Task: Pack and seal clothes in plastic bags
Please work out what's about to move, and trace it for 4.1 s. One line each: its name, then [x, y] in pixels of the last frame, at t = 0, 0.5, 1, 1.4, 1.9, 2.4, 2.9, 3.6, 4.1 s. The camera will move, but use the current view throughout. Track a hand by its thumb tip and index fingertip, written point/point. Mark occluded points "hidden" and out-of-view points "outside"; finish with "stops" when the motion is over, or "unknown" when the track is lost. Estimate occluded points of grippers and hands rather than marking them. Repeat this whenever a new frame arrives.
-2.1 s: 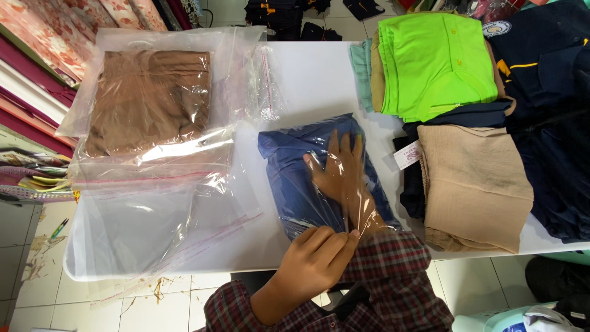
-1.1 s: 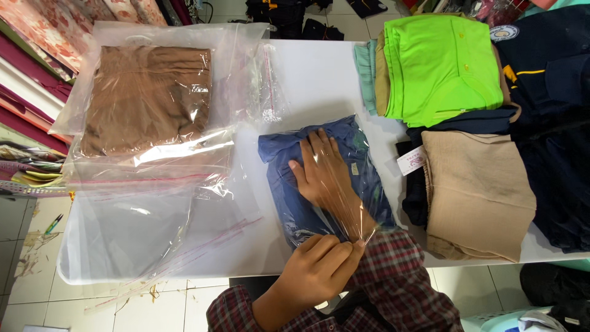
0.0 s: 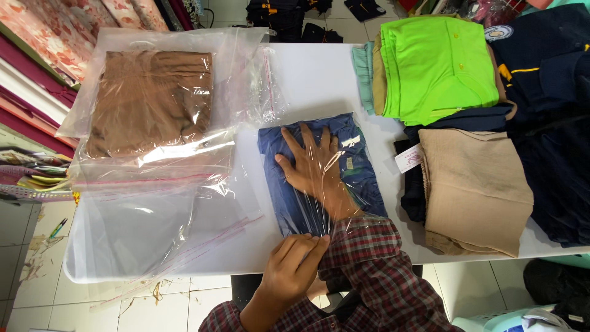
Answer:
folded blue garment: [323, 179] [325, 185] [324, 181] [325, 174] [330, 182] [334, 189] [336, 196] [336, 198] [335, 193]
clear self-seal plastic bag: [324, 184] [326, 189] [327, 186] [329, 179] [333, 186] [336, 194] [336, 201] [337, 202] [336, 197]
left hand: [319, 241]/[326, 238] [317, 244]/[324, 240] [325, 241]/[331, 241] [340, 278]/[326, 239] [322, 237]/[325, 239] [326, 238]/[318, 236] [316, 264]/[316, 255] [304, 313]/[299, 291] [302, 290]/[300, 297]
right hand: [278, 156]/[285, 128] [299, 163]/[329, 137] [289, 177]/[295, 146] [284, 148]/[308, 121] [312, 152]/[343, 132] [311, 192]/[328, 160] [324, 286]/[329, 246] [397, 290]/[387, 287] [330, 264]/[325, 260]

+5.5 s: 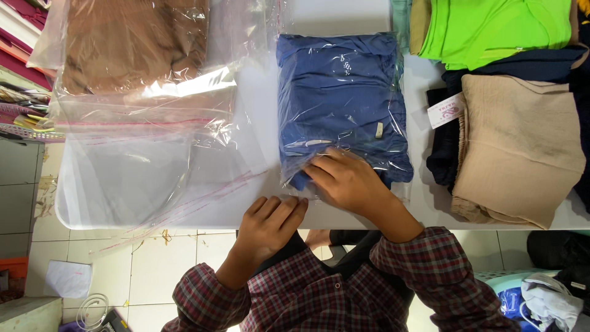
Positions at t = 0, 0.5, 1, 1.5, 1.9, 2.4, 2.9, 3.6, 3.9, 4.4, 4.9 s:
left hand: [304, 202]/[305, 204] [303, 205]/[307, 204] [313, 207]/[317, 202] [319, 206]/[322, 200] [341, 186]/[344, 180] [356, 182]/[360, 176] [379, 189]/[377, 186] [345, 199]/[345, 178] [325, 209]/[316, 181] [297, 211]/[296, 190] [287, 192]/[277, 165]
right hand: [309, 178]/[306, 171] [311, 189]/[304, 171] [313, 164]/[307, 166] [405, 194]/[387, 193] [375, 180]/[363, 172] [385, 162]/[379, 162] [397, 164]/[390, 164] [382, 179]/[375, 175] [372, 175]/[374, 177] [373, 198]/[378, 174] [408, 197]/[381, 183]

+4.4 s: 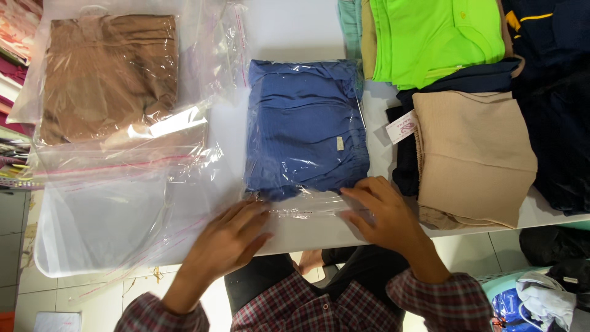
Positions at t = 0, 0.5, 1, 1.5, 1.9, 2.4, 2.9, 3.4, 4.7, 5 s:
folded blue garment: [306, 129] [305, 128] [304, 128] [310, 123] [305, 105] [315, 161] [281, 174] [276, 178] [294, 135] [294, 132]
clear self-seal plastic bag: [306, 137] [305, 136] [304, 134] [312, 126] [305, 98] [315, 150] [272, 172] [270, 179] [294, 140] [293, 137]
left hand: [270, 235]/[268, 214] [261, 217]/[248, 192] [255, 215]/[241, 194] [247, 178]/[249, 183] [192, 77]/[203, 87] [183, 103]/[203, 103] [198, 220]/[203, 218] [194, 248]/[195, 244] [324, 235]/[332, 218] [325, 204]/[333, 193]
right hand: [342, 214]/[344, 191] [377, 210]/[350, 199] [364, 189]/[357, 189] [395, 133]/[388, 139] [425, 32]/[415, 36] [450, 13]/[440, 20] [206, 72]/[208, 57] [330, 207]/[344, 162] [335, 195]/[328, 186] [347, 180]/[331, 175]

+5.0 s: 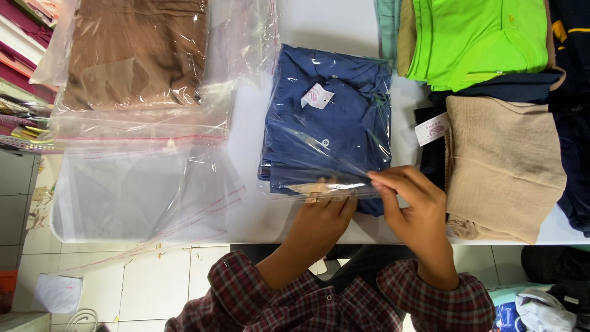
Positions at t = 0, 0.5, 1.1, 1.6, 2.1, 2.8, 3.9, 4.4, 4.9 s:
left hand: [349, 201]/[358, 191] [357, 198]/[354, 189] [344, 155]/[355, 143] [362, 177]/[358, 170] [352, 175]/[358, 157] [345, 180]/[353, 184] [373, 178]/[368, 175] [352, 187]/[359, 173] [319, 185]/[323, 181]
right hand: [378, 179]/[364, 173] [381, 187]/[399, 153] [325, 213]/[334, 187] [376, 211]/[385, 197] [404, 191]/[390, 193] [379, 169]/[372, 165] [382, 166]/[381, 164] [384, 172]/[380, 183] [374, 180]/[383, 188]

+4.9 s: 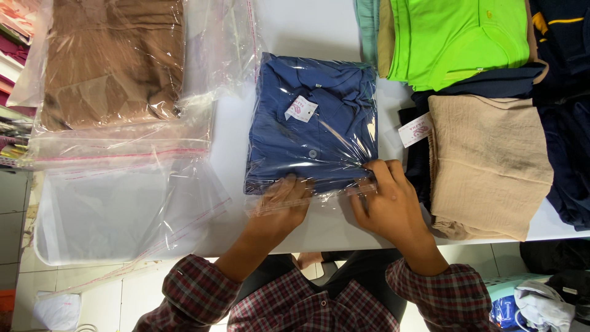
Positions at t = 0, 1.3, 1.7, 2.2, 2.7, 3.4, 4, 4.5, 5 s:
folded blue garment: [313, 125] [311, 111] [316, 107] [316, 110] [318, 108] [309, 110] [307, 115] [313, 113] [307, 113]
clear self-seal plastic bag: [313, 133] [309, 119] [313, 115] [313, 119] [315, 117] [311, 119] [310, 124] [309, 122] [303, 122]
left hand: [303, 193]/[307, 189] [308, 188]/[288, 161] [308, 191]/[288, 155] [317, 214]/[314, 183] [347, 215]/[349, 184] [333, 161]/[338, 126] [350, 119]/[359, 100] [360, 130]/[371, 98] [360, 134]/[373, 98]
right hand: [358, 185]/[367, 193] [339, 175]/[343, 180] [339, 174]/[340, 179] [341, 204]/[336, 190] [347, 199]/[337, 181] [357, 193]/[345, 174] [352, 193]/[343, 172] [378, 192]/[356, 183] [387, 93]/[373, 96]

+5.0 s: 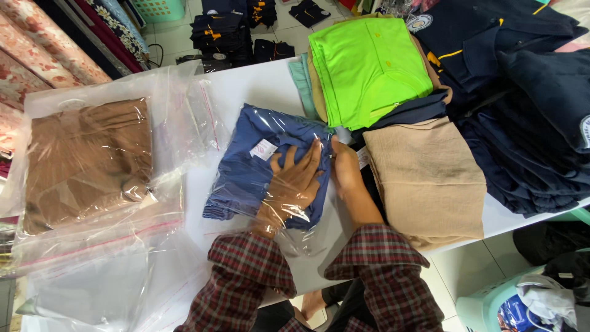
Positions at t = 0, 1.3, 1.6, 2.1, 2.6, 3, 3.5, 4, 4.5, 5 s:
left hand: [317, 175]/[320, 144] [324, 172]/[316, 132] [318, 177]/[324, 135] [317, 174]/[319, 138] [316, 184]/[316, 155] [318, 214]/[311, 177] [307, 181]/[287, 151] [310, 186]/[296, 159] [327, 211]/[321, 182] [313, 197]/[292, 171]
right hand: [332, 136]/[324, 140] [326, 120]/[310, 134] [333, 119]/[304, 131] [318, 122]/[307, 127] [328, 126]/[315, 130] [329, 128]/[318, 130] [315, 130]/[314, 123] [315, 132]/[316, 125] [304, 136]/[312, 125] [301, 147]/[311, 125]

